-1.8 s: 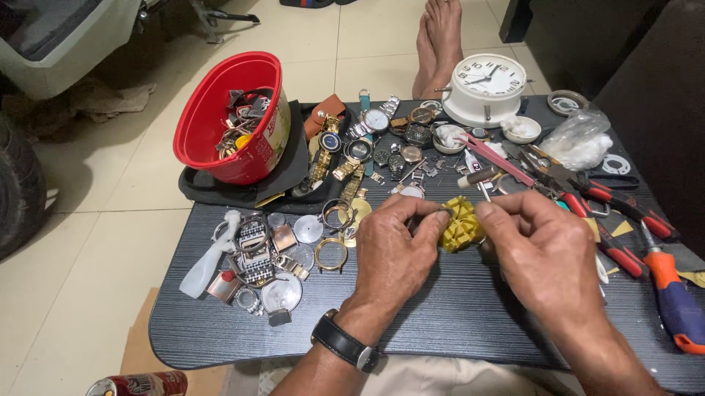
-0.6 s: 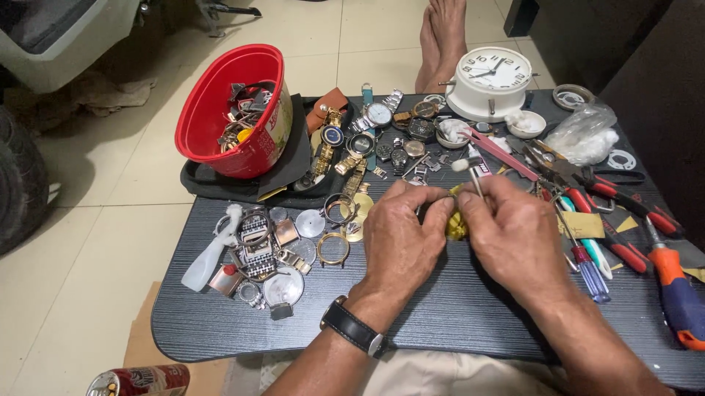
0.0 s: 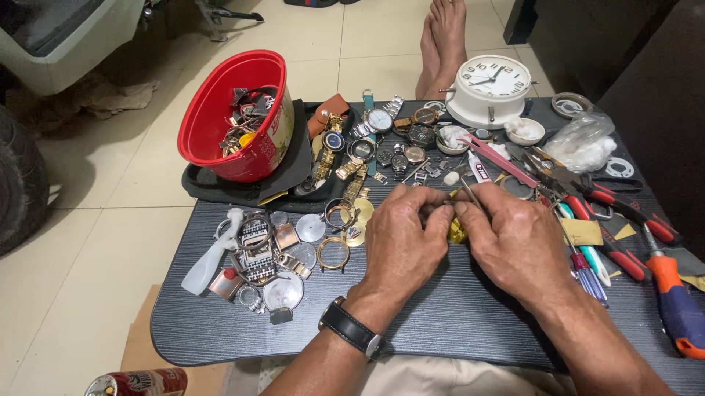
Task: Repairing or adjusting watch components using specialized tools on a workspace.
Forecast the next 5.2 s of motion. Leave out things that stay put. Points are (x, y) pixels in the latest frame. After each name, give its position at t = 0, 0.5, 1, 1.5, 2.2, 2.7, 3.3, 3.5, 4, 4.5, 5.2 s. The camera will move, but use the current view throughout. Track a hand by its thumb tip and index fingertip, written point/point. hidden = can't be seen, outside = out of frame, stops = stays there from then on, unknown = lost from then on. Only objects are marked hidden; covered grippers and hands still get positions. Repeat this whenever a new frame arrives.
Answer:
small watchmaker's hammer: (471, 195) (481, 201) (472, 213) (488, 196) (475, 199) (487, 211) (505, 195) (496, 199) (481, 211) (488, 205) (498, 196)
left hand: (444, 214)/(445, 205) (446, 209)/(446, 209) (450, 209)/(447, 207) (451, 204)/(453, 202) (450, 215)/(450, 212) (450, 220)/(449, 222) stops
right hand: (466, 211)/(460, 202) (487, 221)/(483, 214) (486, 236)/(478, 220) (479, 222)/(475, 210) (470, 222)/(461, 212) (496, 233)/(495, 230) (515, 221)/(511, 207) (506, 224)/(505, 210) (491, 235)/(485, 231) (505, 214)/(498, 220) (505, 220)/(497, 229)

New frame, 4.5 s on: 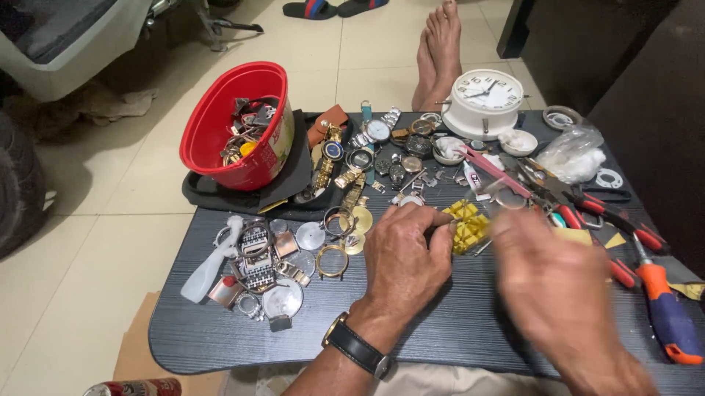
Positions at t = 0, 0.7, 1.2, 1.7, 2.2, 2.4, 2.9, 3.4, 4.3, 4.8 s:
small watchmaker's hammer: (485, 217) (494, 209) (486, 206) (487, 210) (497, 227) (498, 226) (498, 226) (498, 218) (498, 224) (496, 225)
left hand: (446, 228)/(447, 232) (448, 230)/(449, 232) (448, 232)/(452, 232) (450, 222)/(447, 227) (460, 232)/(456, 215) (456, 230)/(457, 215) (451, 225)/(454, 222) (450, 224)/(453, 225) (452, 229)/(455, 227) (448, 224)/(448, 232)
right hand: (501, 226)/(495, 232) (501, 232)/(493, 241) (471, 224)/(467, 241) (470, 223)/(467, 245) (480, 217)/(480, 241) (480, 217)/(474, 237) (478, 212)/(476, 237) (472, 218)/(469, 233) (467, 231)/(462, 221) (464, 238)/(460, 227)

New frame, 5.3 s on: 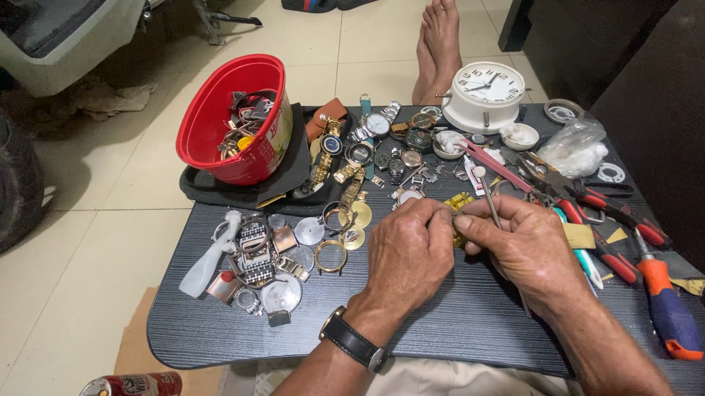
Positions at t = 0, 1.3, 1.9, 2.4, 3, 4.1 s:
small watchmaker's hammer: (497, 219) (519, 227) (514, 223) (508, 222) (516, 245) (530, 238)
yellow watch band holder block: (459, 206) (459, 206) (456, 206) (475, 208) (484, 196) (499, 192)
left hand: (442, 216)/(445, 221) (437, 198)/(430, 189) (464, 208)/(443, 203) (445, 195)/(446, 202) (451, 220)/(456, 213) (445, 215)/(443, 216)
right hand: (465, 227)/(459, 220) (494, 210)/(488, 197) (485, 208)/(485, 193) (472, 222)/(481, 192) (512, 179)/(483, 194) (516, 175)/(506, 191)

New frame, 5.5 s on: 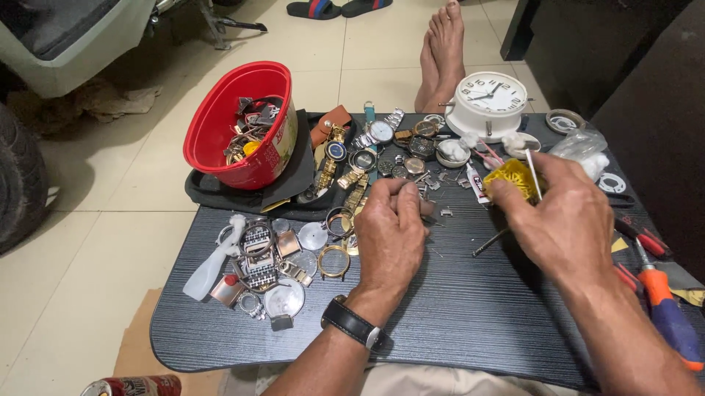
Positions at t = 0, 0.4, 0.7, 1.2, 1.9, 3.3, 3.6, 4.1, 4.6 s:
small watchmaker's hammer: (535, 181) (528, 187) (536, 178) (559, 231) stops
metal watch band piece: (425, 207) (424, 213) (422, 208) (459, 221) hidden hidden hidden hidden hidden
thin metal pin punch: (492, 240) (492, 240) (492, 240) (504, 230) (514, 221) (528, 226) stops
left hand: (415, 189)/(416, 189) (421, 189)/(413, 188) (415, 195)/(414, 183) (458, 234)/(468, 208) (395, 227)/(391, 220) (366, 241)/(350, 229) (363, 205)/(352, 191) (370, 236)/(356, 211) (299, 245)/(290, 222)
right hand: (499, 187)/(537, 161) (528, 204)/(533, 189) (549, 191)/(551, 180) (477, 221)/(478, 210) (508, 227)/(516, 225) (442, 247)/(429, 234) stops

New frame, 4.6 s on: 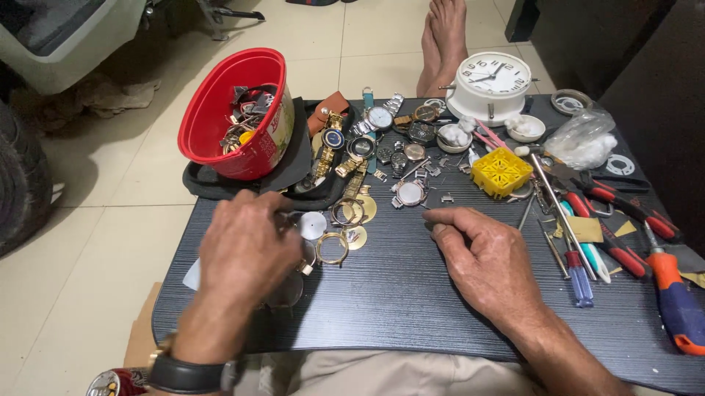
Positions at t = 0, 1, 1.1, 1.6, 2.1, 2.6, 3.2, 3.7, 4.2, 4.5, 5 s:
round silver watch dial: (312, 225) (312, 225) (314, 223) (302, 174) (425, 206) (421, 207) (421, 206) (417, 202) (420, 204) stops
left hand: (295, 236)/(286, 213) (314, 232)/(295, 222) (317, 235)/(297, 223) (307, 187)/(299, 182) (417, 199)/(423, 192) (413, 198)/(420, 191) (417, 204)/(424, 194) (412, 198)/(420, 189) (416, 200)/(423, 190) stops
right hand: (440, 233)/(429, 219) (439, 233)/(425, 221) (440, 233)/(428, 220) (442, 227)/(430, 214) (446, 223)/(438, 215) (454, 222)/(446, 219) (451, 225)/(447, 227) (457, 217)/(451, 214) (449, 221)/(445, 224) (447, 227)/(443, 230) (447, 226)/(444, 231)

